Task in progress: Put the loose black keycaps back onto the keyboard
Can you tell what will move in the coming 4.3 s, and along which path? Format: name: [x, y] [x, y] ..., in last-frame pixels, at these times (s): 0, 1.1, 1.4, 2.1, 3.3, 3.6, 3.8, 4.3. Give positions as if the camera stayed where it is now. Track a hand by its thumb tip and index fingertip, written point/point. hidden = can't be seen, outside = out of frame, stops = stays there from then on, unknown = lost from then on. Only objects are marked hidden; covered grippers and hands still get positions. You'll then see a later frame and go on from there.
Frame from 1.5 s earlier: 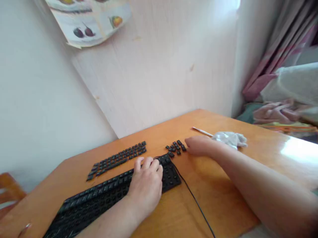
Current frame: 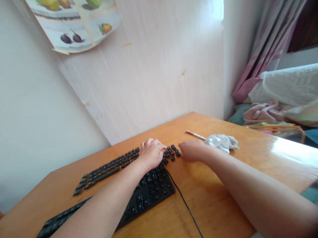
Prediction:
small black keycap: hidden [166, 148] [164, 146] [154, 173] hidden hidden hidden hidden
left hand: [162, 150]/[167, 150] [167, 147]/[166, 147] [165, 146]/[164, 146] [159, 175]/[158, 175] [159, 174]/[158, 178] [159, 174]/[158, 180] [159, 178]/[159, 180] [158, 182]/[160, 182]

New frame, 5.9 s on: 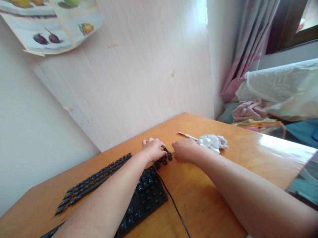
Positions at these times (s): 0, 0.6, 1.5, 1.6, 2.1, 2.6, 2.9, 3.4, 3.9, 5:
black keycap: [165, 150] [165, 148] [162, 147] [160, 149] [150, 178] [152, 181] stops
left hand: [167, 153]/[165, 149] [166, 152]/[165, 151] [164, 149]/[162, 148] [161, 152]/[159, 150] [154, 183]/[154, 175] [156, 186]/[157, 179] [158, 184]/[159, 179] [157, 185]/[159, 178] [157, 184]/[159, 182] [157, 186]/[159, 178]
right hand: [177, 153]/[176, 151] [176, 154]/[176, 151] [177, 154]/[177, 152] [177, 155]/[177, 152] [177, 158]/[175, 155] [175, 157]/[175, 155] [176, 157]/[175, 155] [175, 157]/[175, 156] [176, 157]/[175, 156] [162, 179]/[162, 181]

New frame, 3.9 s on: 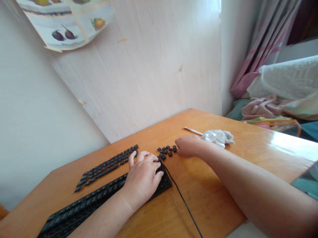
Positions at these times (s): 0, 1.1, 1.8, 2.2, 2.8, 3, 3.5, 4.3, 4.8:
left hand: [162, 173]/[164, 170] [162, 174]/[164, 168] [163, 174]/[161, 167] [163, 175]/[162, 169] [163, 174]/[162, 169] [163, 175]/[163, 170] [163, 176]/[163, 168] [149, 170]/[157, 164] [149, 171]/[157, 165]
right hand: [180, 150]/[180, 149] [167, 168]/[167, 170] [165, 167]/[162, 165] [165, 168]/[163, 165] [163, 169]/[163, 165] [164, 170]/[164, 166] [164, 171]/[164, 166] [167, 172]/[166, 165] [167, 174]/[165, 167]

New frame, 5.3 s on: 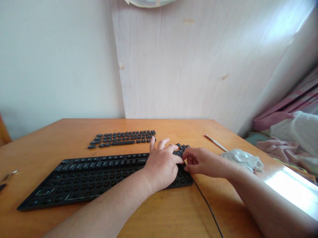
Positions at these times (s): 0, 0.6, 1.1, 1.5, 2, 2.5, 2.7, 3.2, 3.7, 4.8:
left hand: [175, 164]/[184, 166] [177, 167]/[183, 168] [181, 168]/[182, 169] [171, 158]/[181, 157] [163, 149]/[171, 146] [164, 148]/[169, 146] [164, 141]/[167, 141] [139, 137]/[142, 136] [142, 143]/[144, 142] [140, 142]/[142, 141]
right hand: [187, 169]/[184, 163] [187, 170]/[185, 163] [187, 170]/[185, 165] [191, 158]/[188, 159] [194, 165]/[183, 169] [193, 161]/[185, 164] [192, 152]/[187, 152] [191, 147]/[189, 147] [185, 143]/[181, 142] [180, 144]/[178, 142]

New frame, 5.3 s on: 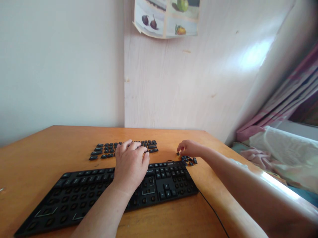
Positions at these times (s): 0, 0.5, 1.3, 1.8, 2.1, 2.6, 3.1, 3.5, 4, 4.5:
small black keycap: [178, 153] [177, 153] [178, 176] [176, 178] [175, 177] [175, 178] hidden hidden hidden hidden
right hand: [182, 154]/[178, 152] [180, 154]/[180, 154] [180, 179]/[179, 179] [178, 181]/[180, 183] [178, 179]/[182, 185] [179, 185]/[179, 185] [186, 185]/[180, 183] [186, 189]/[180, 187] [191, 160]/[185, 158] [191, 156]/[186, 155]

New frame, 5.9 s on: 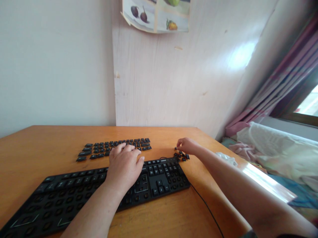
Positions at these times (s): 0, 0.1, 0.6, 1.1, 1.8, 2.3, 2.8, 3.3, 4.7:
small black keycap: [175, 149] [175, 149] [175, 148] [175, 148] [174, 165] [174, 172] [173, 173] [173, 175] hidden
right hand: [179, 149]/[178, 148] [179, 148]/[178, 147] [177, 149]/[175, 148] [176, 149]/[176, 149] [176, 167]/[176, 166] [175, 176]/[174, 174] [175, 176]/[178, 180] [176, 178]/[178, 182] [185, 153]/[181, 154]

